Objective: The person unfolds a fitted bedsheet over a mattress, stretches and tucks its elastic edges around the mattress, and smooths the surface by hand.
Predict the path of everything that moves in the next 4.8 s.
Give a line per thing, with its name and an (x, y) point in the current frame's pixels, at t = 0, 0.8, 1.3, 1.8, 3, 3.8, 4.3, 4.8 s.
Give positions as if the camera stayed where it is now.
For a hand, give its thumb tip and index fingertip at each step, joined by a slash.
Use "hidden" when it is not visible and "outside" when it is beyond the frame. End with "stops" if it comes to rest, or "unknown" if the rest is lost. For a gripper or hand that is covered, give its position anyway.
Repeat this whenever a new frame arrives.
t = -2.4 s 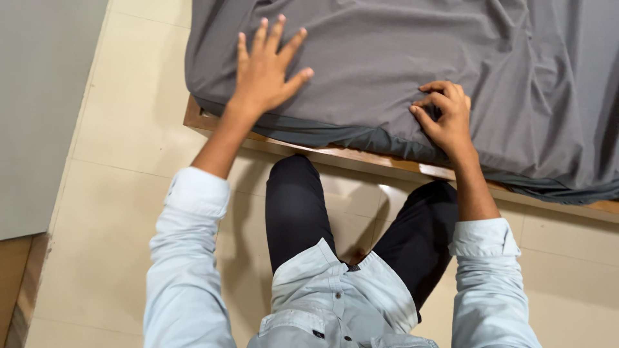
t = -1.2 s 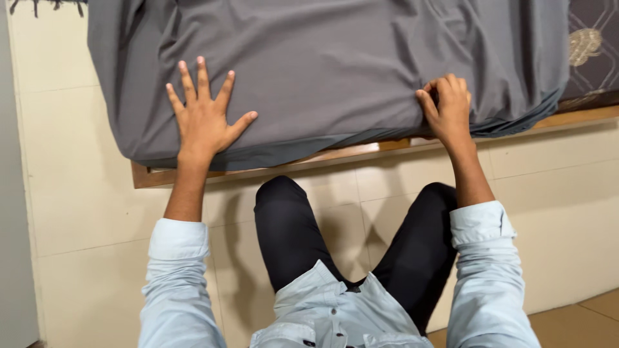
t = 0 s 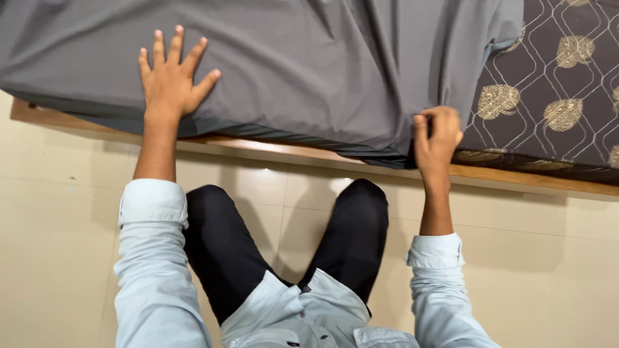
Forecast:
gray fitted bedsheet: (261, 63) (294, 68) (332, 64) (322, 60) (349, 73) (358, 77) (343, 75) (337, 68)
left hand: (223, 77)/(206, 40) (275, 79)/(230, 43) (275, 77)/(232, 41) (269, 79)/(246, 58) (382, 123)/(368, 98) (380, 101)/(373, 85) (351, 84)/(346, 81) (352, 70)/(346, 65)
right hand: (418, 116)/(426, 118) (479, 134)/(482, 122) (556, 157)/(566, 161) (507, 144)/(516, 135) (571, 149)/(573, 134) (460, 127)/(464, 114) (456, 97)/(470, 84) (458, 87)/(466, 89)

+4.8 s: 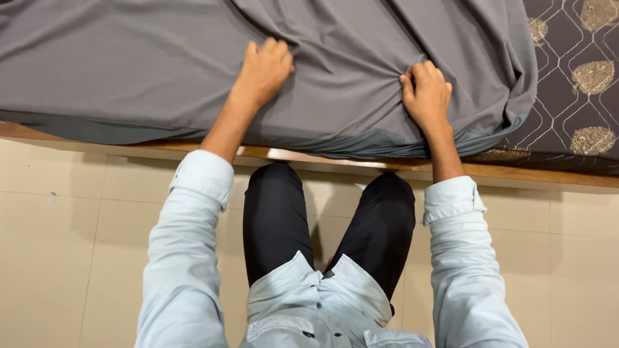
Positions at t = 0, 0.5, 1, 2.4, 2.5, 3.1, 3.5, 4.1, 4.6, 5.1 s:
left hand: (293, 67)/(286, 63) (258, 48)/(240, 18) (249, 23)/(242, 21) (307, 142)/(303, 144) (321, 161)/(320, 155) (320, 173)/(320, 154) (325, 182)/(325, 151) (331, 181)/(327, 154) (343, 183)/(330, 151) (330, 188)/(332, 151)
right hand: (402, 78)/(410, 80) (409, 59)/(423, 57) (425, 51)/(430, 53) (409, 100)/(423, 88) (368, 155)/(365, 149) (376, 165)/(374, 158) (349, 170)/(357, 158) (384, 159)/(394, 167) (378, 155)/(392, 168) (400, 170)/(407, 169)

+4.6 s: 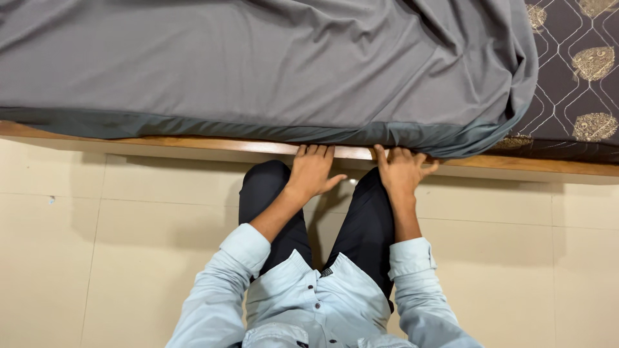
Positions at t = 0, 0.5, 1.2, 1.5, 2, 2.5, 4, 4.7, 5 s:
gray fitted bedsheet: (271, 68) (269, 63) (289, 63) (292, 58) (296, 59) (301, 58) (313, 59) (305, 57) (301, 56)
left hand: (343, 178)/(329, 146) (330, 183)/(330, 146) (355, 173)/(357, 158) (363, 178)/(372, 157) (375, 175)/(381, 157) (377, 113)/(381, 87) (395, 124)/(399, 87) (393, 123)/(393, 81) (305, 61)/(290, 28)
right hand: (377, 149)/(391, 162) (400, 163)/(407, 162) (409, 166)/(418, 154) (423, 154)/(432, 154) (479, 161)/(485, 165) (496, 133)/(484, 145) (576, 129)/(576, 130) (464, 83)/(479, 75) (490, 67)/(500, 71)

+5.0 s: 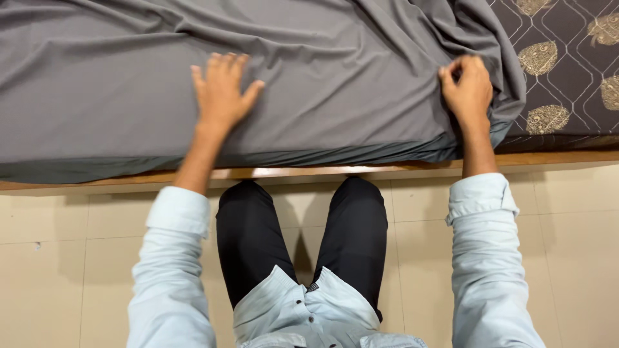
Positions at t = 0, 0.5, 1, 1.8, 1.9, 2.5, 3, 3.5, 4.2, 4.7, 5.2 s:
gray fitted bedsheet: (256, 79) (250, 74) (253, 75) (224, 61) (218, 59) (214, 57) (223, 62) (223, 53) (226, 44) (227, 44) (225, 49)
left hand: (261, 85)/(242, 54) (241, 76)/(220, 46) (241, 74)/(219, 43) (241, 75)/(218, 47) (241, 76)/(218, 46) (241, 75)/(218, 48) (173, 0)/outside outside outside outside (222, 44)/(211, 14)
right hand: (441, 70)/(452, 71) (427, 49)/(441, 49) (448, 22)/(453, 26) (392, 34)/(398, 38) (363, 26)/(369, 20) (327, 10)/(331, 11) (329, 18)/(335, 15) (321, 18)/(328, 18) (326, 13)/(331, 15) (327, 10)/outside (339, 10)/(343, 10)

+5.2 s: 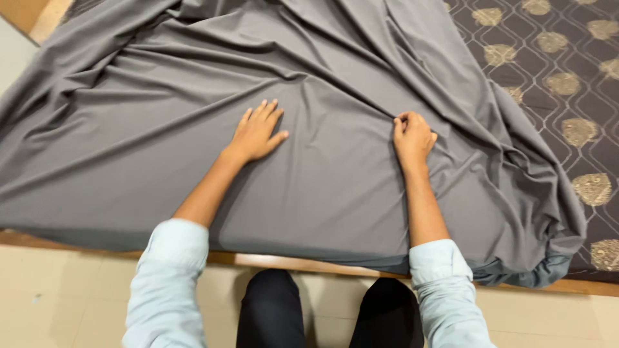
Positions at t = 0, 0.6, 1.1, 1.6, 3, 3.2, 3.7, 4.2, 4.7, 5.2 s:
gray fitted bedsheet: (285, 140) (277, 142) (270, 145) (248, 127) (210, 139) (230, 142) (263, 164) (271, 177) (290, 178) (302, 177)
left hand: (285, 136)/(279, 110) (272, 159)/(259, 128) (130, 162)/(113, 156) (102, 165)/(73, 148) (119, 163)/(95, 138) (119, 162)/(98, 136) (162, 158)/(139, 139) (230, 200)/(217, 187) (282, 263)/(284, 257) (325, 271)/(325, 265)
right hand: (396, 121)/(399, 121) (374, 116)/(389, 100) (296, 123)/(300, 115) (200, 82)/(208, 82) unknown

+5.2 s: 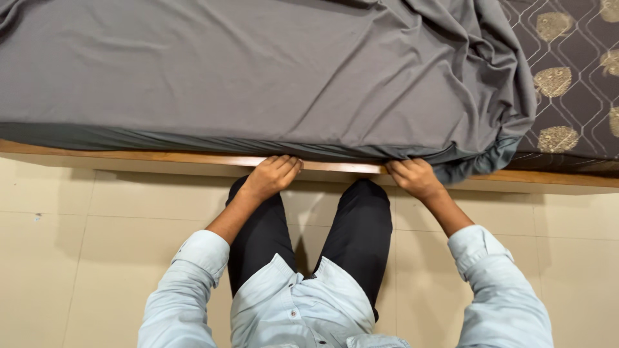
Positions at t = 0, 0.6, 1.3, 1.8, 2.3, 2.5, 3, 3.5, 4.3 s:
gray fitted bedsheet: (271, 75) (279, 76) (286, 76) (294, 75) (300, 70) (303, 67) (327, 72) (320, 72) (298, 71)
left hand: (297, 166)/(296, 160) (319, 181)/(311, 160) (336, 179)/(327, 168) (373, 110)/(366, 80) (369, 107)/(362, 80) (369, 107)/(363, 80) (368, 108)/(364, 80) (369, 107)/(363, 80) (338, 96)/(328, 69)
right hand: (386, 171)/(385, 166) (372, 178)/(384, 170) (403, 180)/(420, 166) (495, 117)/(504, 120) (537, 124)/(563, 112) (562, 112)/(578, 108) outside (581, 138)/(599, 126) (464, 101)/(469, 101)

